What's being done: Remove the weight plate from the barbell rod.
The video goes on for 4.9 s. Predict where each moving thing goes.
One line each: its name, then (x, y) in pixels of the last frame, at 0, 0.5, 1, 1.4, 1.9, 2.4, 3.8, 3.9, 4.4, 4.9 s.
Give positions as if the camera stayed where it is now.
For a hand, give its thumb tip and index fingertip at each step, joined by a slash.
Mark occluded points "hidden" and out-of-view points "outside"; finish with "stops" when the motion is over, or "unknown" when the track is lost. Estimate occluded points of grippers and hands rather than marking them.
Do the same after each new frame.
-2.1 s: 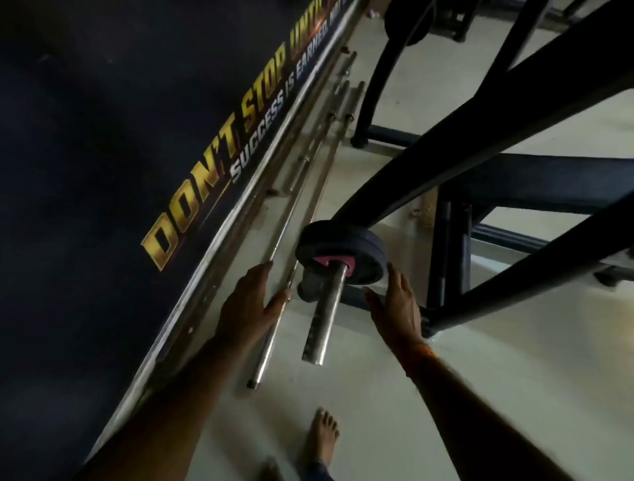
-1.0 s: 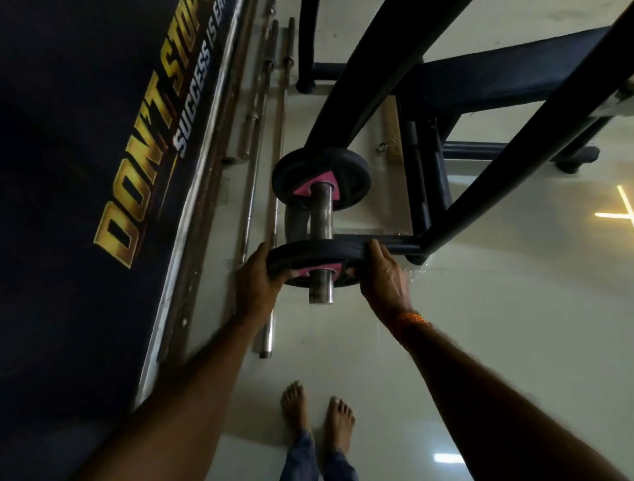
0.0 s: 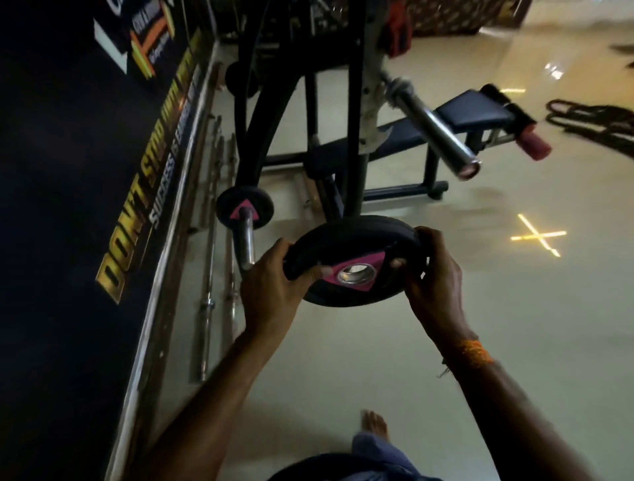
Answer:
black weight plate with pink center: (355, 264) (472, 191) (460, 172) (426, 139) (397, 103) (396, 102) hidden hidden hidden hidden
black weight plate with pink center: (245, 208) (245, 208) (245, 208) (245, 208) (245, 208) (245, 208) (245, 208) (245, 208) (245, 207) (247, 230)
left hand: (332, 266)/(304, 251) (469, 181)/(437, 173) (470, 157)/(440, 155) (430, 126)/(411, 108) (395, 88)/(380, 75) (401, 80)/(374, 69) (225, 185)/(209, 193) (228, 194)/(209, 198) (227, 203)/(222, 206) (226, 227)/(222, 230)
right hand: (395, 261)/(410, 238) (525, 179)/(542, 154) (516, 153)/(520, 139) (468, 119)/(476, 100) (429, 86)/(434, 74) (428, 77)/(434, 59) (256, 191)/(262, 180) (257, 194)/(265, 181) (262, 196)/(262, 196) (267, 220)/(264, 218)

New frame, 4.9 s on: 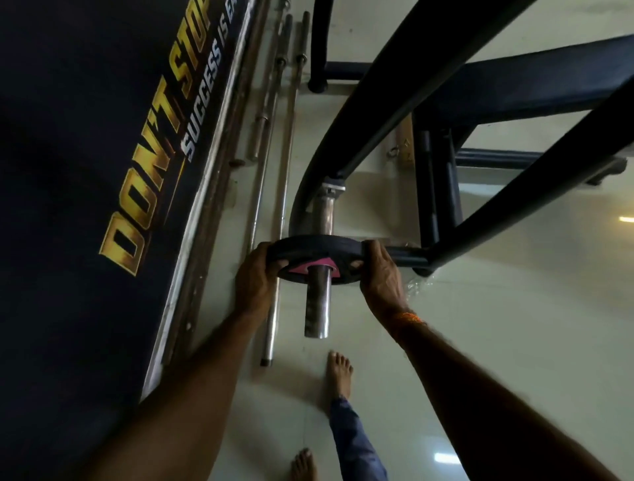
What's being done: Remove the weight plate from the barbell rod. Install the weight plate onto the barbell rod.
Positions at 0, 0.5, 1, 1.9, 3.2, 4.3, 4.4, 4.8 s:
black weight plate with pink center: (319, 260) (313, 444) outside hidden outside hidden hidden hidden
left hand: (286, 259)/(276, 253) (268, 444)/(258, 417) outside unknown
right hand: (362, 263)/(358, 259) (360, 446)/(362, 444) outside unknown

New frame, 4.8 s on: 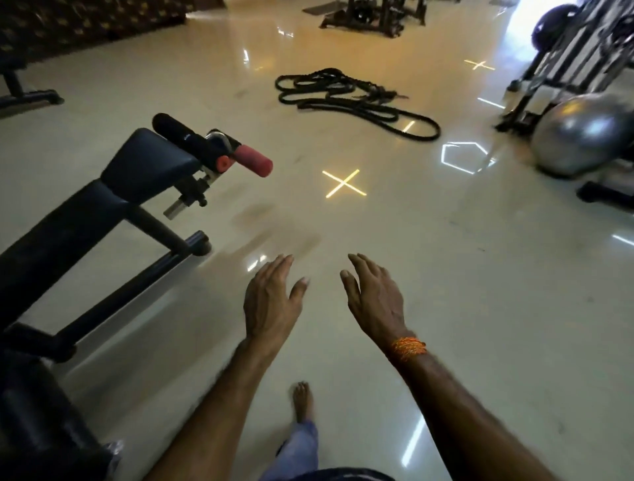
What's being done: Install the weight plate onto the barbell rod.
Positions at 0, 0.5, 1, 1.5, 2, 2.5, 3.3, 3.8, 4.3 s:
left hand: (306, 278)/(290, 255) (343, 149)/(330, 136) (338, 67)/(324, 65) (305, 29)/(293, 31) (242, 15)/(229, 18) (161, 14)/(150, 19) (7, 21)/outside outside outside
right hand: (346, 273)/(352, 257) (371, 158)/(378, 152) (359, 66)/(360, 65) (323, 33)/(324, 31) (253, 14)/(251, 14) (173, 10)/(170, 13) (8, 13)/outside outside outside

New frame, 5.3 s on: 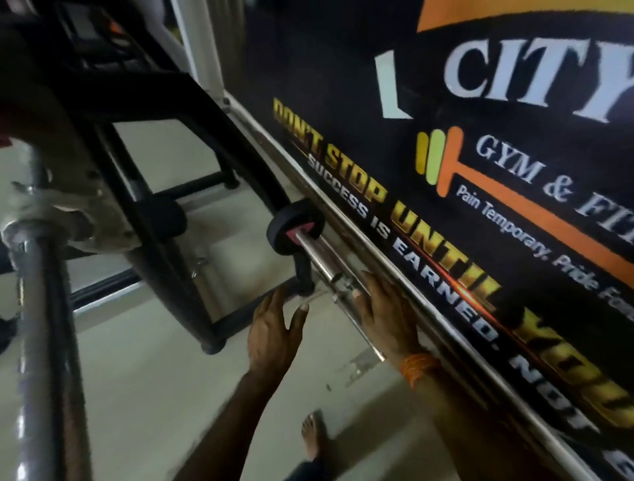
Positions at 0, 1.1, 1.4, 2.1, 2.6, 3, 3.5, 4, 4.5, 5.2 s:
black weight plate with pink center: (298, 231) (298, 220) (301, 229) (336, 273) (345, 344) (254, 433) outside (83, 399) (67, 264) (68, 232)
left hand: (307, 305)/(287, 286) (292, 228)/(276, 227) (288, 236)/(279, 234) (322, 280)/(315, 277) (326, 359)/(309, 358) outside outside outside outside outside
right hand: (356, 290)/(359, 274) (312, 219)/(319, 207) (315, 225)/(320, 216) (355, 268)/(353, 251) (375, 331)/(373, 301) (309, 425)/(302, 361) outside/(112, 420) (63, 427)/(102, 355) (67, 248)/(74, 213) (55, 215)/(64, 182)

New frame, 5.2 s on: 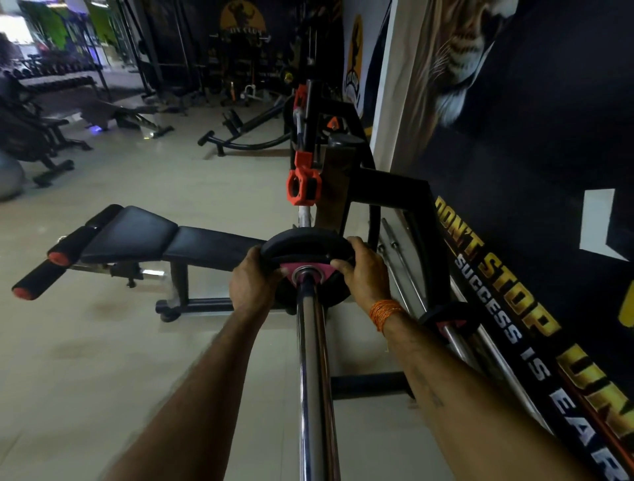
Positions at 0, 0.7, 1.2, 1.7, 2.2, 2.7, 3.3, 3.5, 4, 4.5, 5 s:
black weight plate with pink center: (308, 268) (309, 248) stops
black weight plate with pink center: (451, 321) (451, 321) (451, 321) (447, 320) (470, 361) (539, 462) outside outside outside (316, 407) (310, 301)
left hand: (285, 267)/(267, 252) (453, 318)/(421, 295) (460, 324)/(434, 308) (434, 318)/(429, 316) (454, 362)/(452, 356) (519, 476)/(511, 461) outside outside outside/(247, 479) (272, 408)/(239, 360) (281, 296)/(263, 265)
right hand: (332, 261)/(342, 241) (487, 314)/(486, 295) (494, 324)/(500, 306) (468, 321)/(470, 310) (497, 363)/(496, 349) (579, 467)/(573, 436) outside outside outside/(403, 438) (363, 403)/(377, 366) (345, 296)/(364, 259)

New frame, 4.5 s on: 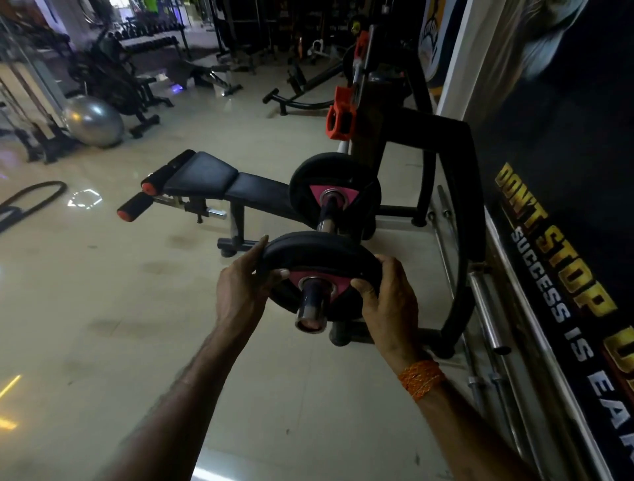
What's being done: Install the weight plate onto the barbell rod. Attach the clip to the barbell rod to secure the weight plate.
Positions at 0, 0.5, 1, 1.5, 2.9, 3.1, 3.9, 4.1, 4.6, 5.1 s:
black weight plate with pink center: (318, 280) (329, 214) (331, 200) stops
red barbell clip: (341, 116) (341, 116) (341, 116) (339, 117) (308, 227) (314, 262) (310, 319) (315, 287) (328, 225) (333, 211)
left hand: (284, 269)/(265, 234) (305, 204)/(294, 179) (313, 192)/(294, 155) (337, 117)/(324, 116) unknown
right hand: (351, 275)/(371, 257) (358, 211)/(380, 181) (353, 190)/(376, 161) (339, 166)/(347, 149) (319, 221)/(312, 211) (329, 256)/(324, 244) (319, 329)/(331, 295) (323, 297)/(336, 270) (331, 229)/(342, 224) (326, 178)/(346, 198)

